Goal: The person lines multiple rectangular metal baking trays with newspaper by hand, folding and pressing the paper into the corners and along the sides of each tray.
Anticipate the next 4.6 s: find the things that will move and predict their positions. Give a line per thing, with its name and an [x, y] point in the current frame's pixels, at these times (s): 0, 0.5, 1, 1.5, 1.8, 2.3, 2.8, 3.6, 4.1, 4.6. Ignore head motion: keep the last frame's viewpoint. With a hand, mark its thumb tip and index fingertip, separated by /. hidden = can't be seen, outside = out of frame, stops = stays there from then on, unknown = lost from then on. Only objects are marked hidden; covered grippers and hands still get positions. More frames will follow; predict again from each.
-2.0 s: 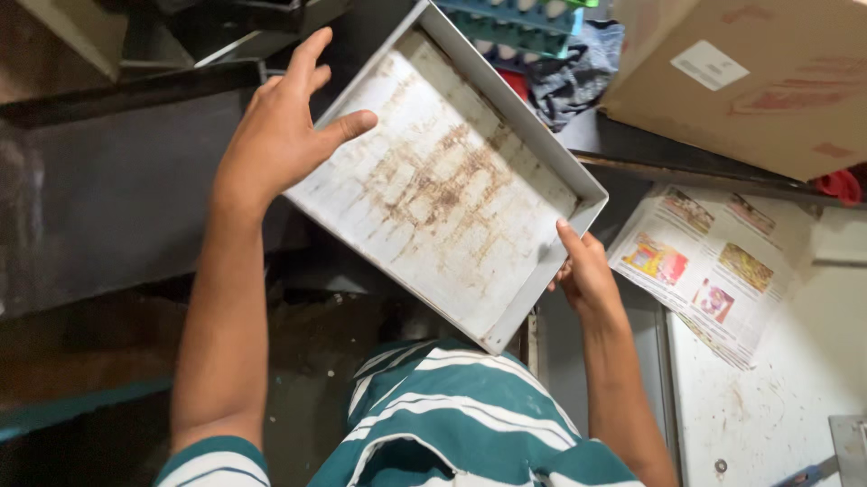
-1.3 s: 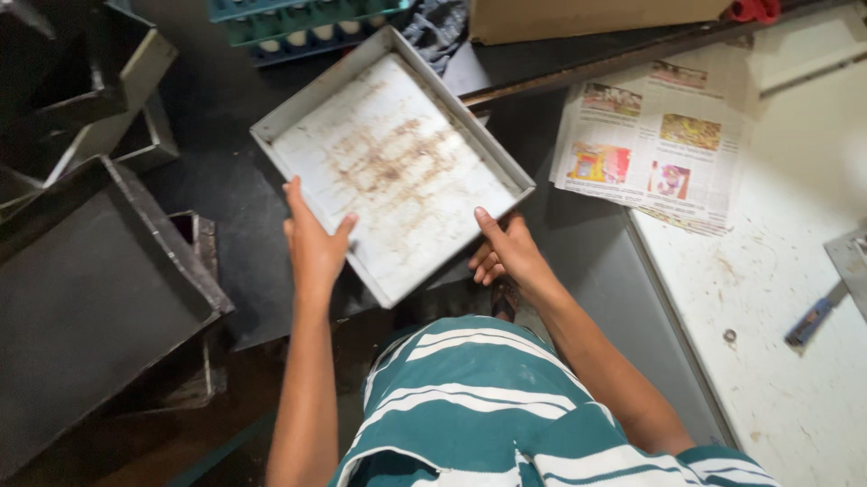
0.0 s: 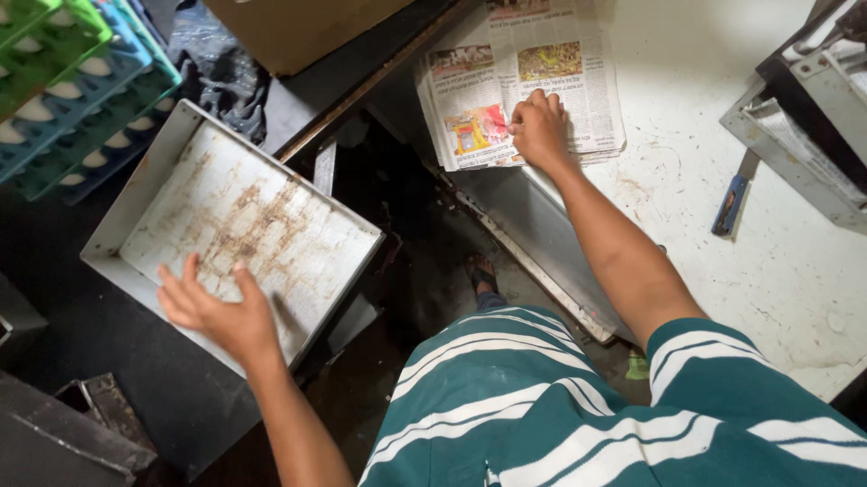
newspaper sheet with small colour photos: [522, 74] [506, 63] [212, 294] [233, 309] [244, 295] [232, 304] [244, 287] [233, 267] [260, 258] [278, 250]
left hand: [239, 266]/[194, 257] [246, 276]/[223, 263] [136, 318]/[190, 261] [172, 368]/[173, 369] [180, 358]/[180, 363] [153, 354]/[155, 364] [159, 354]/[158, 362] [174, 351]/[172, 359] [203, 231]/[147, 217] [214, 228]/[173, 216]
right hand: [511, 127]/[515, 124] [536, 113]/[544, 108] [266, 356]/[268, 343] [295, 239]/[297, 217] [314, 227]/[324, 202] [298, 200]/[307, 192] [254, 169]/[264, 163] [207, 122]/[212, 110] [191, 214]/[162, 174] [215, 206]/[207, 161]

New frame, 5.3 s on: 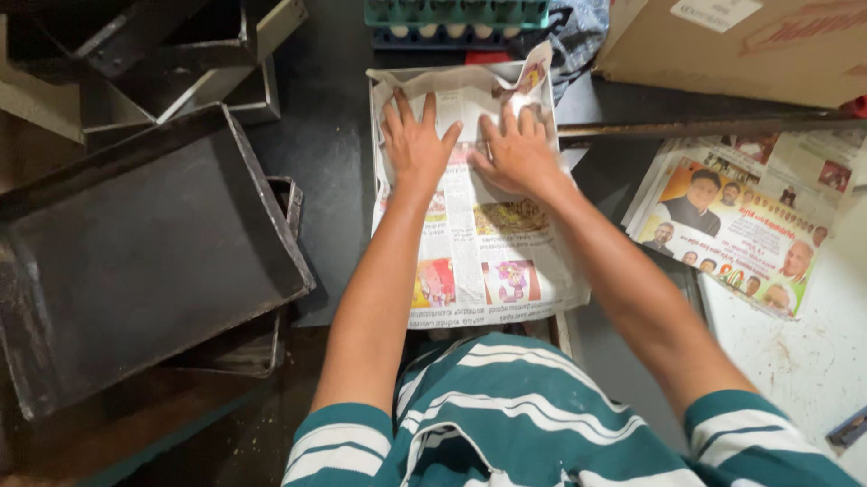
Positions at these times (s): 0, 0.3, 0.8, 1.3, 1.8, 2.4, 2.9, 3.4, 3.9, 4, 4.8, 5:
newspaper sheet with small colour photos: [471, 193] [470, 186] [471, 184] [480, 180] [490, 184] [493, 192] [476, 182] [469, 176] [473, 177] [476, 179] [474, 194] [476, 198]
left hand: [460, 125]/[430, 92] [458, 133]/[424, 92] [464, 154]/[431, 95] [449, 149]/[413, 87] [442, 153]/[413, 101] [455, 152]/[465, 122] [474, 198]/[456, 115] [476, 200]/[458, 118] [481, 201]/[464, 118] [482, 201]/[465, 119] [454, 160]/[421, 99] [447, 159]/[416, 91]
right hand: [470, 158]/[484, 114] [455, 248]/[446, 198] [433, 260]/[427, 221] [564, 209]/[575, 200] [565, 230]/[589, 217] [579, 259]/[611, 219] [426, 305]/[419, 254] [467, 253]/[487, 272] [490, 257]/[519, 260] [488, 250]/[512, 252] [482, 146]/[526, 92] [486, 149]/[528, 100]

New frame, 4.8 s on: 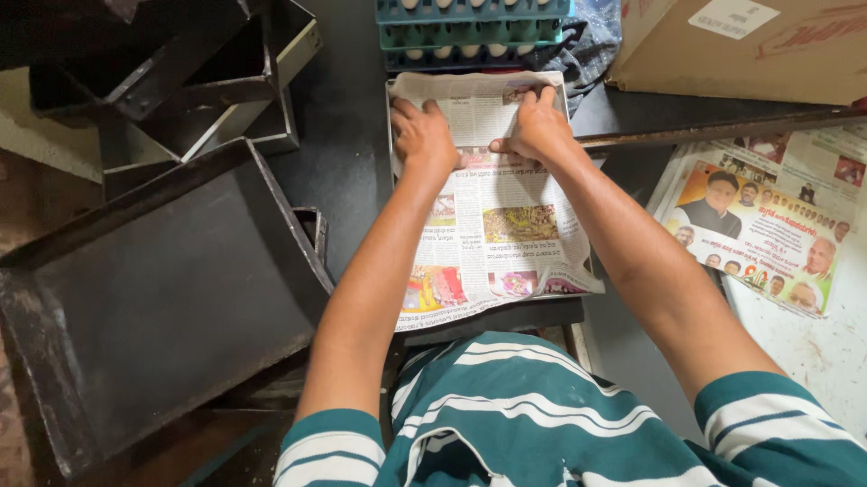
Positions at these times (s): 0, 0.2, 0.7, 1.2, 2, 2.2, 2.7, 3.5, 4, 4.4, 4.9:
newspaper sheet with small colour photos: [485, 198] [486, 201] [500, 198] [507, 198] [499, 192] [491, 191] [483, 189] [494, 201] [510, 183] [507, 188] [504, 192]
left hand: [463, 166]/[429, 108] [456, 165]/[423, 101] [459, 162]/[438, 100] [473, 162]/[448, 113] [470, 167]/[434, 90] [466, 166]/[427, 89] [452, 161]/[412, 92] [441, 156]/[416, 102] [467, 163]/[439, 98] [478, 167]/[437, 93] [477, 172]/[434, 93]
right hand: [490, 150]/[532, 95] [494, 153]/[534, 103] [439, 258]/[425, 239] [443, 312]/[453, 319] [527, 293]/[539, 294] [526, 302]/[536, 287] [485, 168]/[513, 117] [517, 301]/[505, 290] [460, 306]/[449, 306] [458, 301]/[459, 307] [514, 156]/[545, 113]

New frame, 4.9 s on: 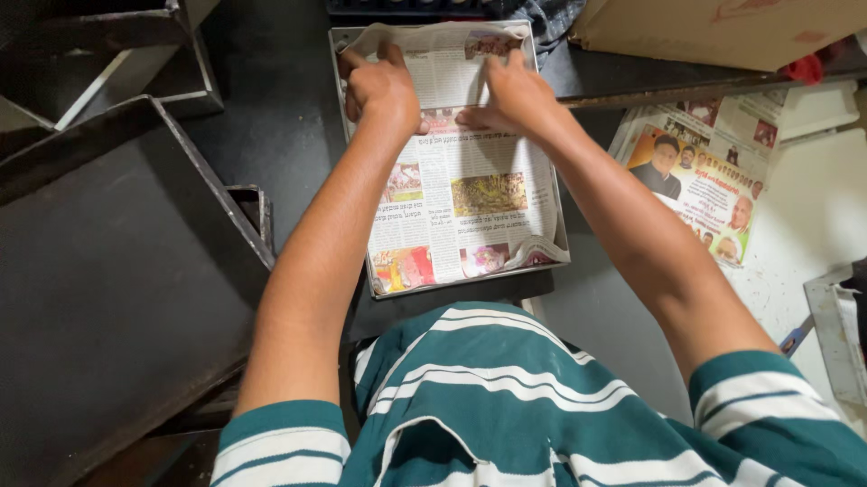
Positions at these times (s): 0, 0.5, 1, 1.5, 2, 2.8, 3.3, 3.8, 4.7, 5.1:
silver metal baking tray: [451, 157] [451, 157] [451, 157] [451, 157] [443, 158] outside outside outside hidden hidden
newspaper sheet with small colour photos: [451, 160] [450, 164] [459, 162] [446, 171] [452, 160] outside outside outside hidden hidden
left hand: [423, 137]/[375, 42] [422, 139]/[377, 49] [429, 136]/[392, 49] [428, 139]/[404, 68] [428, 121]/[422, 71] [462, 151]/[451, 136] unknown
right hand: [463, 120]/[496, 76] [464, 127]/[490, 53] [490, 262]/[518, 271] [514, 220]/[511, 217] [524, 195]/[533, 180] outside outside outside [631, 243]/[629, 228] [566, 181]/[566, 164]

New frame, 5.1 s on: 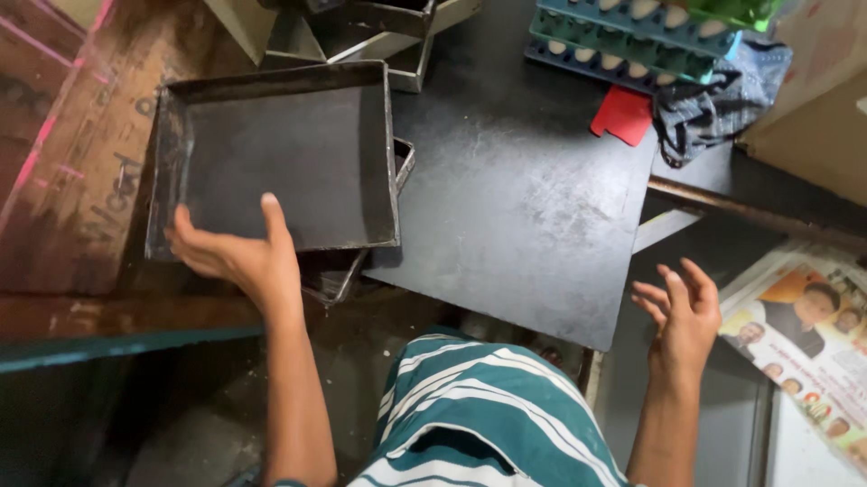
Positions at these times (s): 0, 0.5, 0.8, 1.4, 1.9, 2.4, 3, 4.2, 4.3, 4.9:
dark metal baking tray: [275, 162] [294, 139] [392, 162] [559, 201] [549, 198] [552, 211] stops
newspaper sheet with portrait advertisement: [813, 345] [813, 345] [813, 345] [848, 336] [865, 337] [827, 298] [565, 191] [550, 204] [550, 202] [567, 204]
left hand: [270, 198]/[175, 205] [288, 216]/[196, 227] unknown
right hand: [672, 276]/[681, 262] [674, 270]/[684, 252] [758, 321]/[767, 311] [763, 338]/[780, 343] [826, 347]/[839, 349] outside [604, 318]/[612, 307] [620, 231]/[657, 207] [608, 237]/[650, 210] [677, 231]/[673, 217]

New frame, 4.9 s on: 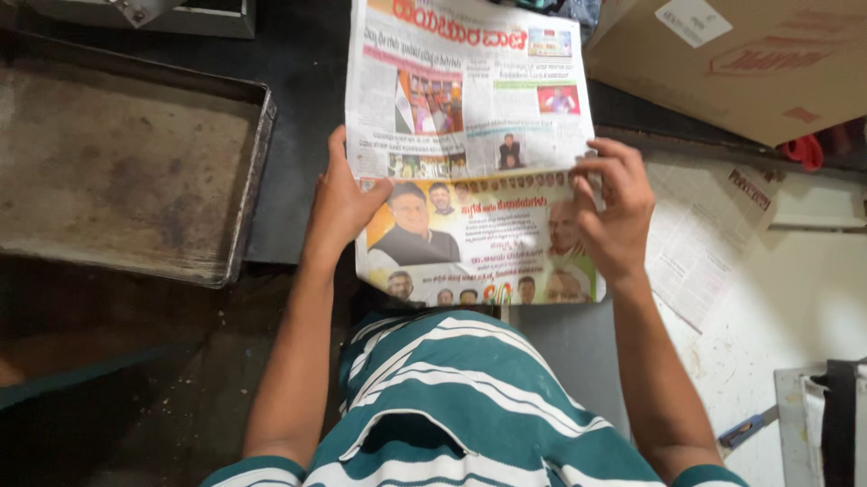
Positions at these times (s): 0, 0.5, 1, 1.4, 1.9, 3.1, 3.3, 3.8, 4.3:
newspaper sheet with portrait advertisement: [474, 162] [472, 168] [464, 152] [466, 163] [460, 174] [456, 168] [456, 164] [442, 158] [442, 159]
left hand: [388, 182]/[347, 126] [384, 150]/[323, 61] [464, 97]/[450, 47] [464, 90]/[445, 50] [460, 103]/[418, 45] [448, 102]/[421, 57] [450, 99]/[423, 52] [431, 97]/[399, 49] [432, 97]/[400, 46]
right hand: [580, 181]/[577, 167] [561, 159]/[581, 137] [474, 93]/[493, 55] [471, 82]/[518, 55] [457, 119]/[483, 80] [462, 222]/[486, 240] [450, 227]/[481, 237] [392, 285]/[381, 254] [389, 239]/[400, 244]

